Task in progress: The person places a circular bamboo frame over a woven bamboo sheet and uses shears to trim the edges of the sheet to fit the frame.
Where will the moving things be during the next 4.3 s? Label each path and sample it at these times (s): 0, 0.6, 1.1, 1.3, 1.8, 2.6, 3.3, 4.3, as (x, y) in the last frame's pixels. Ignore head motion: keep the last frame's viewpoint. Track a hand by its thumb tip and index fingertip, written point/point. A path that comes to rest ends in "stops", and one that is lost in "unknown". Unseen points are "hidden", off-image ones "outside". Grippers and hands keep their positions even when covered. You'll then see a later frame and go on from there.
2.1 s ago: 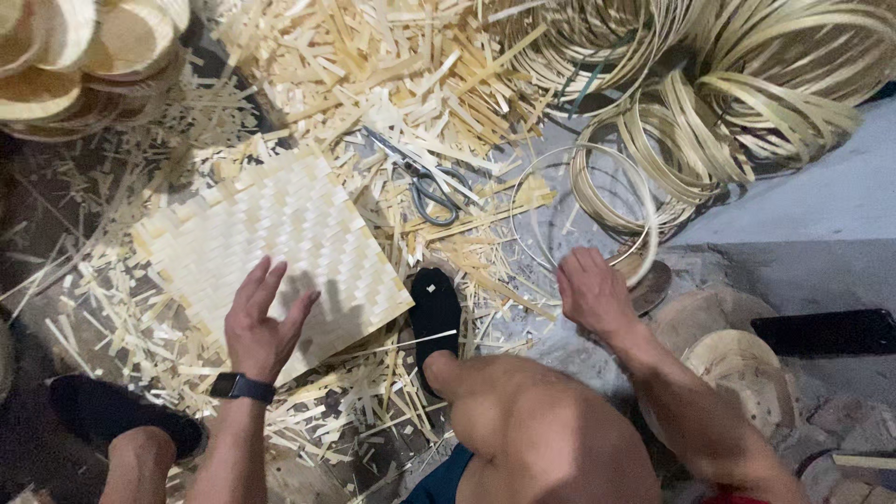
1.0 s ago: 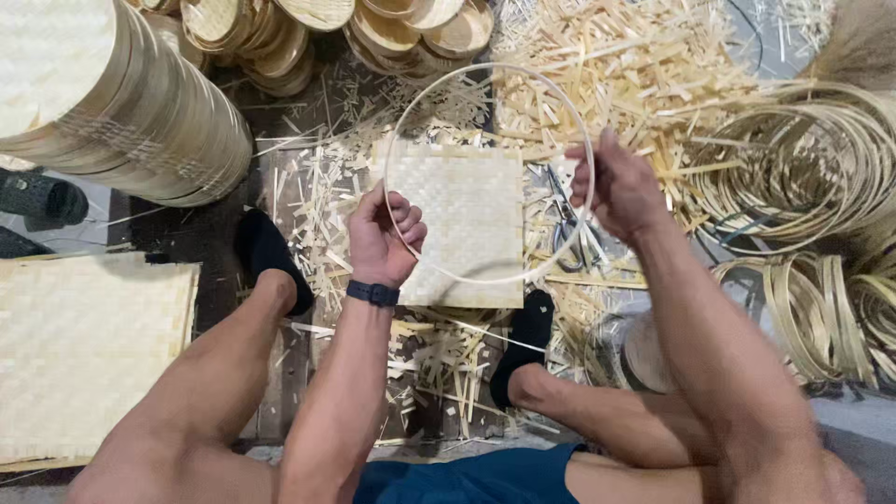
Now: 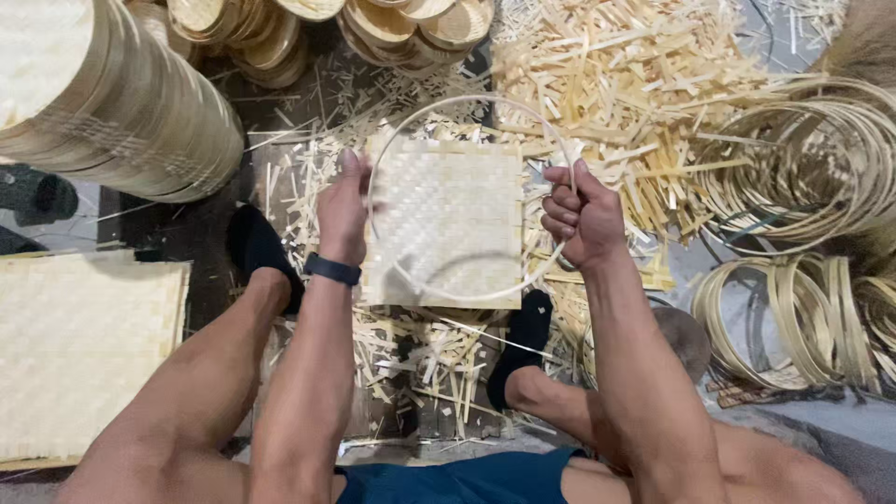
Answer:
circular bamboo hoop: (472, 197) (460, 205) (467, 269) (462, 266) (456, 204) (434, 233) stops
left hand: (360, 160)/(384, 172) (356, 177)/(367, 205) (414, 191)/(402, 216) (400, 188)/(400, 219) (360, 207)/(371, 227) (370, 235)/(364, 227) (368, 239)/(361, 233) (425, 182)/(423, 171)
right hand: (581, 160)/(552, 177) (564, 181)/(549, 215) (534, 195)/(559, 229) (540, 194)/(551, 228) (552, 199)/(537, 225) (497, 230)/(503, 223) (494, 231)/(501, 227) (394, 297)/(398, 246)

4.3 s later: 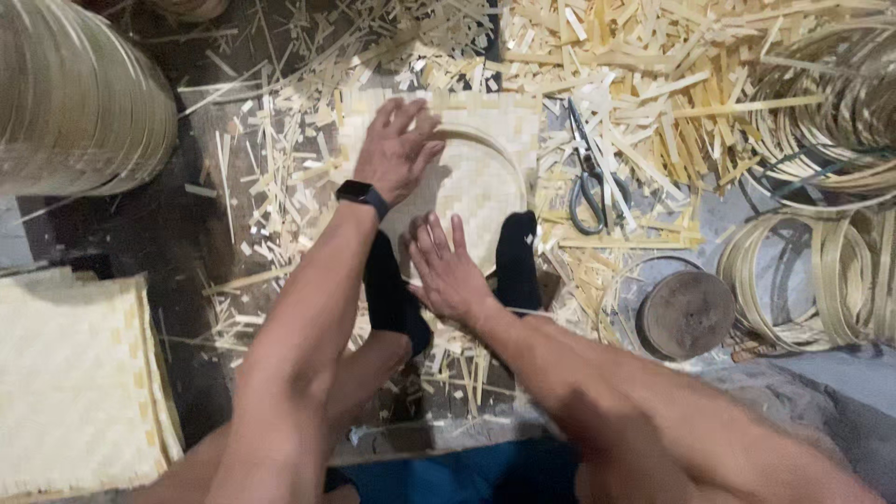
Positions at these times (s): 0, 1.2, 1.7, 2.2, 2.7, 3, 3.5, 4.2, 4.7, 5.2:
circular bamboo hoop: (448, 207) (452, 216) (446, 213) (445, 219) (435, 224) (444, 208) (444, 208) (435, 258) (452, 219) (445, 212)
woven bamboo sheet: (444, 196) (454, 207) (447, 209) (446, 217) (435, 224) (444, 208) (444, 208) (435, 258) (452, 216) (445, 212)
metal shears: (588, 171) (588, 171) (588, 171) (588, 171) (588, 171) (588, 171) (588, 171) (588, 171) (588, 171) (573, 193)
left hand: (435, 142)/(431, 125) (441, 129)/(437, 129) (447, 121)/(440, 127) (435, 117)/(422, 137) (363, 156)/(361, 168) (311, 253)/(300, 242) outside (374, 229)/(357, 228) (343, 181)/(367, 186) (498, 211)/(402, 178)
right hand: (406, 292)/(407, 233) (461, 180)/(488, 155) (486, 126)/(488, 152) (487, 136)/(488, 171) (514, 147)/(508, 165) (685, 264)/(671, 259) outside (500, 254)/(505, 254) (552, 197)/(533, 191) (572, 236)/(598, 215)

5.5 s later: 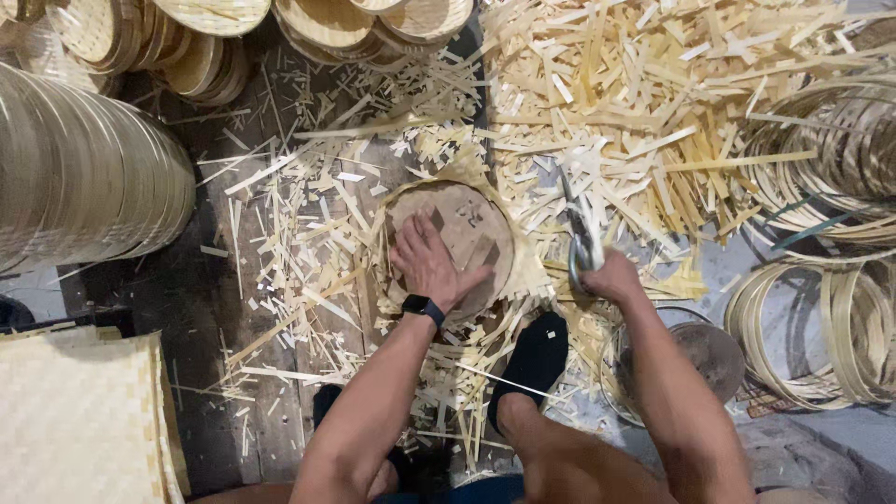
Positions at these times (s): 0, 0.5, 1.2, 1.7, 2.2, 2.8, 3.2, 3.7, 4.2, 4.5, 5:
circular bamboo hoop: (449, 249) (456, 256) (450, 259) (456, 269) (451, 276) stops
woven bamboo sheet: (452, 246) (459, 256) (453, 262) (456, 272) (451, 279) (442, 279) stops
round wooden mold with two cleats: (449, 248) (457, 256) (453, 259) (460, 269) (454, 276) stops
metal shears: (581, 234) (551, 262) (541, 231) (532, 224) (518, 226) (521, 234) (530, 231) (537, 236) (533, 234) (528, 240) (502, 223)
left hand: (488, 271)/(416, 209) (486, 285)/(434, 211) (477, 297)/(446, 212) (492, 256)/(472, 218) (500, 270)/(489, 253) (502, 278)/(474, 244) (486, 283)/(454, 242) (480, 306)/(473, 250) (476, 303)/(477, 260) (469, 306)/(481, 260) (463, 317)/(489, 279)
right hand: (582, 284)/(591, 269) (550, 278)/(580, 257) (549, 253)/(576, 239) (541, 242)/(575, 222) (538, 235)/(560, 225) (555, 249)/(566, 237) (540, 248)/(567, 237) (557, 240)/(570, 232) (547, 252)/(573, 250) (527, 257)/(559, 250) (525, 233)/(545, 229)

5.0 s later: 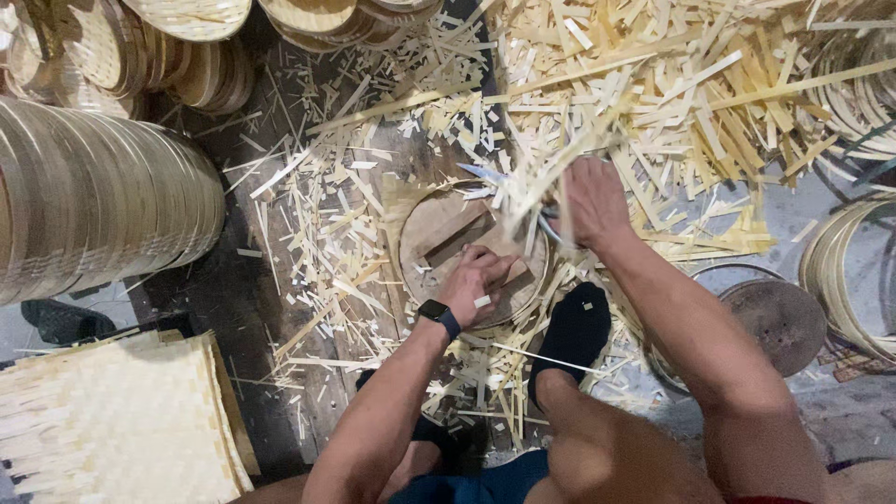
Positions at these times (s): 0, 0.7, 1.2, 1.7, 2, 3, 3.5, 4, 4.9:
metal shears: (529, 196) (564, 209) (565, 209) (547, 204) (557, 209) (586, 190) (655, 177) stops
left hand: (492, 297)/(517, 256) (492, 254)/(447, 232) (509, 240)/(442, 210) (513, 276)/(470, 215) (505, 293)/(483, 224) (494, 307)/(516, 257) (464, 196)/(457, 188) (485, 200)/(477, 194) (395, 261)/(410, 262)
right hand: (555, 205)/(577, 198) (586, 203)/(600, 196) (588, 203)/(597, 191) (586, 206)/(589, 195) (578, 207)/(583, 191) (586, 190)/(604, 182) (589, 244)/(608, 216) (541, 250)/(550, 255) (543, 279)/(544, 288)

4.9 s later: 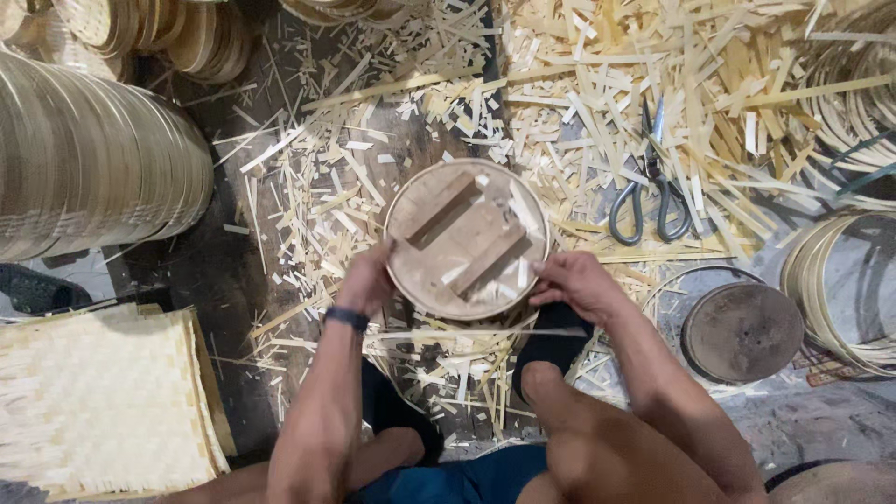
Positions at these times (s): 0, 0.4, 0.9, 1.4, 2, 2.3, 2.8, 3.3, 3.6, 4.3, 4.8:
circular bamboo hoop: (466, 239) (467, 233) (452, 228) (475, 215) (476, 220) (479, 224) (472, 224) (333, 215) (373, 223) (442, 222) (29, 88)
woven bamboo sheet: (466, 239) (467, 233) (452, 228) (475, 215) (476, 220) (479, 224) (475, 226) (333, 215) (373, 223) (442, 222) (29, 88)
round wooden mold with two cleats: (465, 239) (464, 236) (450, 233) (475, 248) (480, 254) (482, 260) (486, 285) (498, 266) (464, 233) (444, 243) (430, 250)
left hand: (388, 243)/(402, 246) (413, 272)/(419, 275) (434, 293)/(417, 272) (436, 243)/(427, 208) (442, 228)/(440, 206) (435, 231)/(440, 206) (447, 212)/(448, 198) (234, 209)/(255, 212) (275, 195)/(287, 196) (523, 270)/(518, 234) (117, 230)/(122, 195)
right hand: (536, 266)/(536, 276) (528, 262)/(528, 275) (516, 258)/(521, 269) (490, 232)/(481, 218) (493, 239)/(474, 223) (491, 244)/(476, 223) (492, 273)/(480, 246) (540, 263)/(520, 244) (543, 232)/(508, 229) (550, 268)/(543, 262) (556, 267)/(548, 264)

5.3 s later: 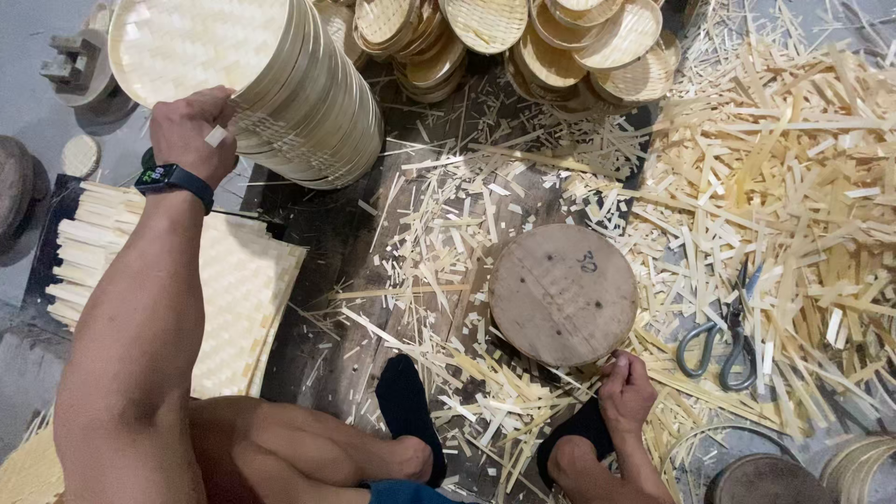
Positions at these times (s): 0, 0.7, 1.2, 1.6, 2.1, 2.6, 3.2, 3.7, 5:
circular bamboo hoop: (200, 31) (204, 60) (204, 60) (204, 60) (204, 60) hidden hidden hidden hidden
woven bamboo sheet: (200, 31) (204, 60) (204, 60) (204, 60) (204, 60) hidden hidden hidden hidden
woven bamboo sheet with fringed edge: (224, 301) (224, 301) (201, 288) (240, 300) (384, 248) (575, 272) (568, 268) (553, 259) (570, 270)
left hand: (228, 128)/(233, 105) (264, 225)/(238, 185) (225, 311)/(223, 301) (225, 301)/(221, 297) (382, 288)/(378, 295) (501, 283)/(483, 261) (495, 266)/(481, 261) (485, 265)/(474, 257) (529, 322)/(500, 325)
right hand: (621, 358)/(616, 355) (613, 396)/(614, 390) (710, 344)/(717, 344) (657, 348)/(651, 350) (659, 334)/(641, 332) (633, 320)/(644, 323) (636, 308)/(642, 309) (623, 301)/(628, 300) (626, 318)/(630, 317)

